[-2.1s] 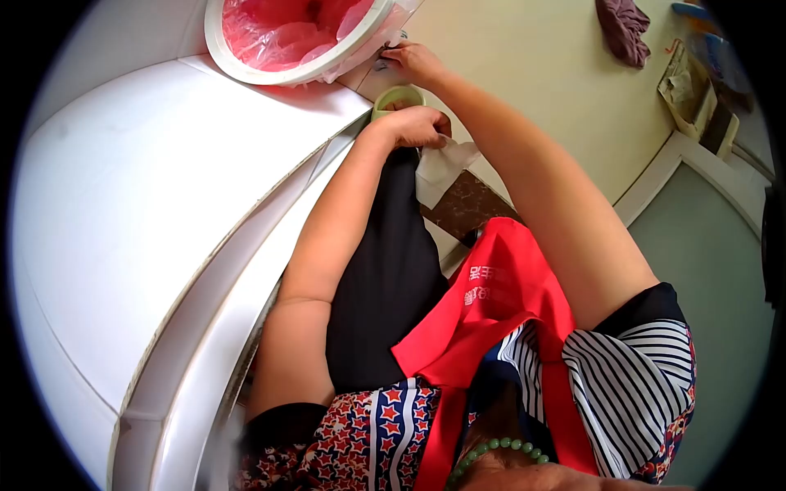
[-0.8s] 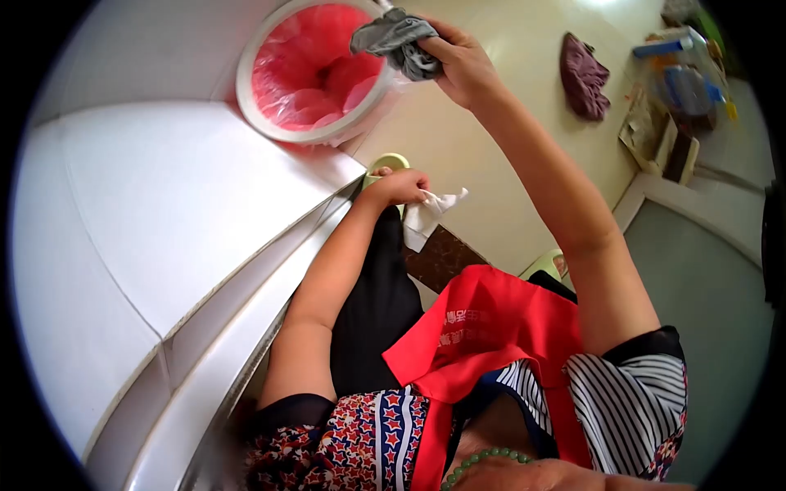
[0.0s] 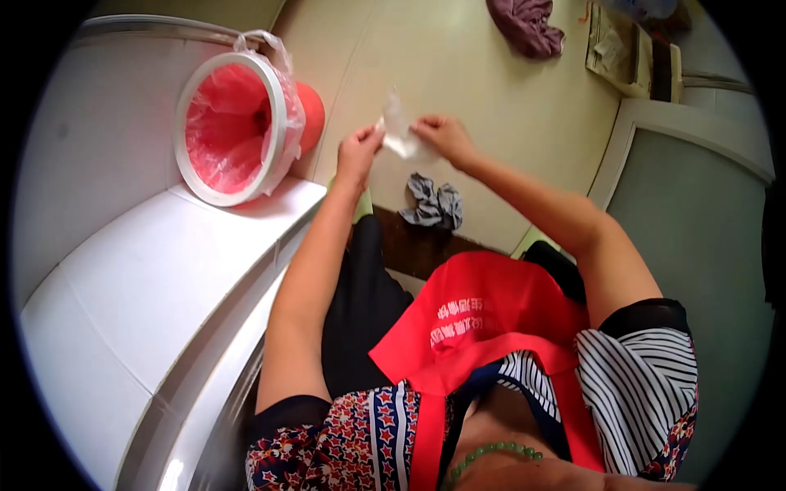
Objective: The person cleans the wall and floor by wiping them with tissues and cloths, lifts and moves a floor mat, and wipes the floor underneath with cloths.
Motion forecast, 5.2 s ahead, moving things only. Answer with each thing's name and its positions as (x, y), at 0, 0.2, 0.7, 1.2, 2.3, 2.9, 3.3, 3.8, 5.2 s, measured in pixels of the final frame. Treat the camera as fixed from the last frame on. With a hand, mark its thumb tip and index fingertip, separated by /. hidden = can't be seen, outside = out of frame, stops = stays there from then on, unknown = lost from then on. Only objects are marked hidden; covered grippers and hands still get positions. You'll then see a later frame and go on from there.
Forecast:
white tissue: (403, 135) (401, 106) (430, 103) outside (515, 80) (524, 14) (529, 47) (570, 48) (601, 122)
left hand: (380, 132)/(381, 127) (400, 120)/(374, 103) (417, 141)/(404, 112) (451, 12)/outside (498, 115)/(500, 86) (517, 25)/(516, 3) (513, 86)/(513, 56) (555, 73)/(551, 45) (577, 154)/(587, 126)
right hand: (412, 128)/(414, 129) (432, 98)/(434, 93) (421, 138)/(416, 112) (455, 10)/outside (502, 117)/(510, 92) (519, 28)/(526, 11) (516, 84)/(523, 61) (545, 68)/(555, 52) (571, 139)/(589, 126)

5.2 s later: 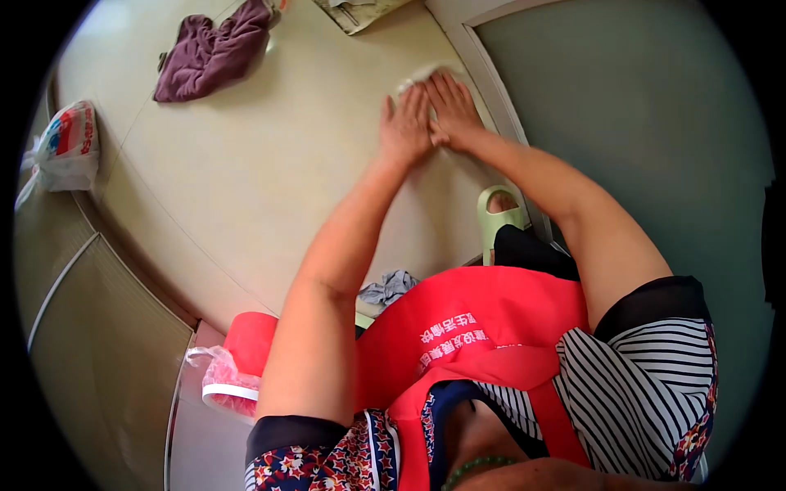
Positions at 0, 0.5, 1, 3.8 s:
white tissue: (429, 83) (445, 114) (384, 36) (338, 127)
purple cloth: (214, 55) (214, 55) (214, 55) (145, 242)
left hand: (446, 137)/(425, 92) (454, 181)/(440, 128) (404, 93)/(384, 42) (163, 211)/(147, 211)
right hand: (426, 117)/(428, 81) (443, 153)/(442, 115) (394, 70)/(391, 38) (167, 219)/(147, 212)

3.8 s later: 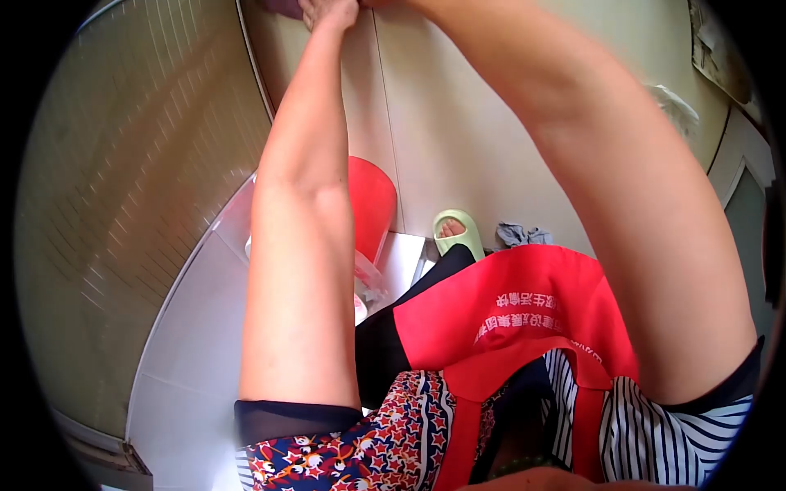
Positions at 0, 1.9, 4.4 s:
left hand: outside outside (548, 69)/(542, 39)
right hand: outside outside (566, 65)/(554, 46)

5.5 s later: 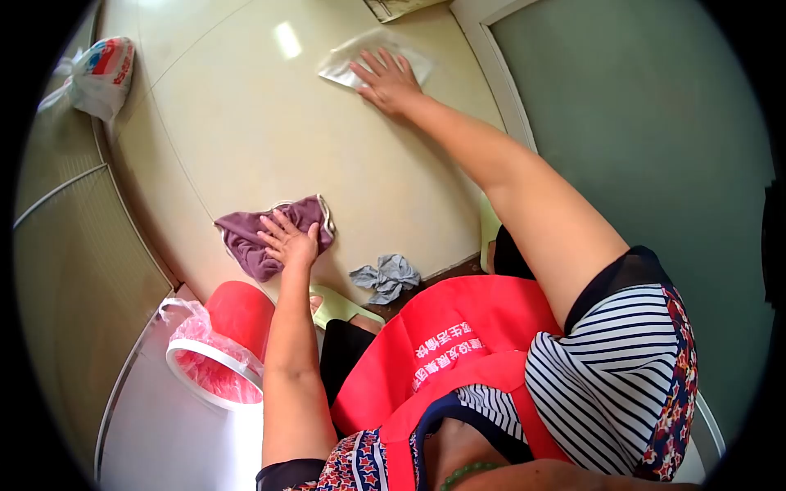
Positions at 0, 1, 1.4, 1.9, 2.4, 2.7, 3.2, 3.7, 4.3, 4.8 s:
white tissue: (372, 61) (480, 117) (421, 151) (413, 234) (437, 304) (461, 353) (474, 414) (499, 330) (469, 170) (426, 81)
left hand: (315, 225)/(274, 211) (315, 223)/(274, 209) (312, 219)/(273, 206) (368, 238)/(347, 216) (407, 302)/(402, 286) (426, 333)/(418, 323) (442, 400)/(455, 380) (467, 314)/(454, 301) (458, 198)/(457, 174) (422, 113)/(414, 80)
right hand: (362, 88)/(357, 62) (445, 126)/(477, 104) (388, 167)/(403, 134) (424, 235)/(409, 230) (429, 281)/(417, 276) (443, 338)/(437, 323) (481, 381)/(470, 361) (506, 296)/(502, 284) (459, 180)/(460, 158) (418, 73)/(423, 46)

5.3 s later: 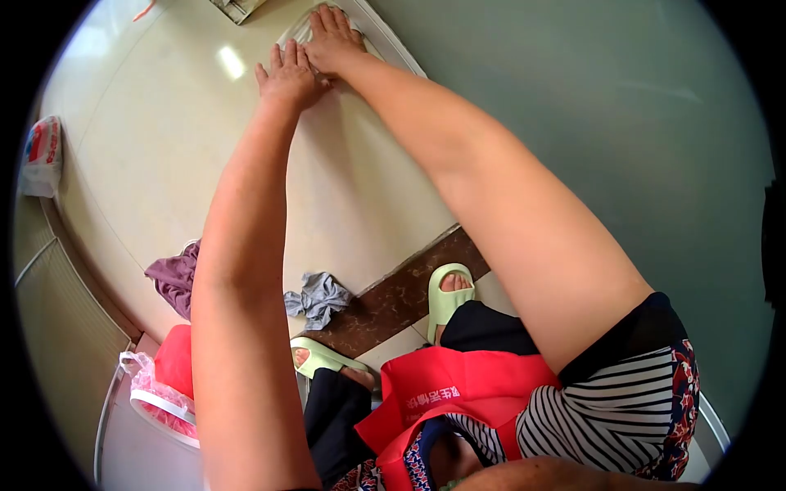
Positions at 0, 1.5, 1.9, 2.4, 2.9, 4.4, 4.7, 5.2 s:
gray cloth: (318, 300) (318, 300) (318, 300) (304, 295) (245, 324) (318, 347) hidden hidden
white tissue: (316, 41) (369, 229) (369, 226) (369, 222) hidden hidden hidden (384, 276)
left hand: (331, 83)/(301, 44) (356, 287)/(353, 262) (346, 218)/(328, 184) (332, 314)/(339, 294) (247, 341)/(246, 333) (308, 363)/(307, 359) (295, 359)/(294, 355) (301, 341)/(302, 333)
right hand: (305, 43)/(320, 11) (359, 266)/(359, 238) (335, 181)/(333, 149) (365, 258)/(353, 236) unknown

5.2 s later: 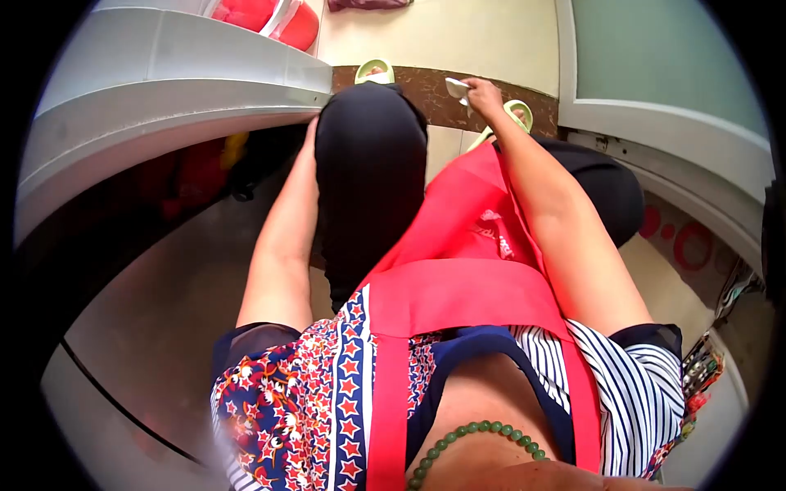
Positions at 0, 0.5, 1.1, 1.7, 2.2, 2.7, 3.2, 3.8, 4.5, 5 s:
white tissue: (458, 90) (459, 82) (426, 104) (432, 103) stops
purple cloth: (368, 4) (368, 4) (368, 4) (345, 1) outside outside (506, 19) (502, 66) (359, 51) (479, 9)
left hand: (333, 116)/(338, 116) (409, 125)/(423, 128) (360, 57)/(357, 46) (342, 18)/(336, 6) outside outside (522, 33)/(529, 27) (496, 77)/(503, 76) (338, 70)/(338, 69) outside
right hand: (471, 90)/(461, 82) (474, 81)/(461, 75) (421, 110)/(419, 100) (359, 20)/(350, 7) outside outside (538, 46)/(543, 34) (529, 84)/(528, 73) (366, 73)/(364, 65) (490, 28)/(494, 19)

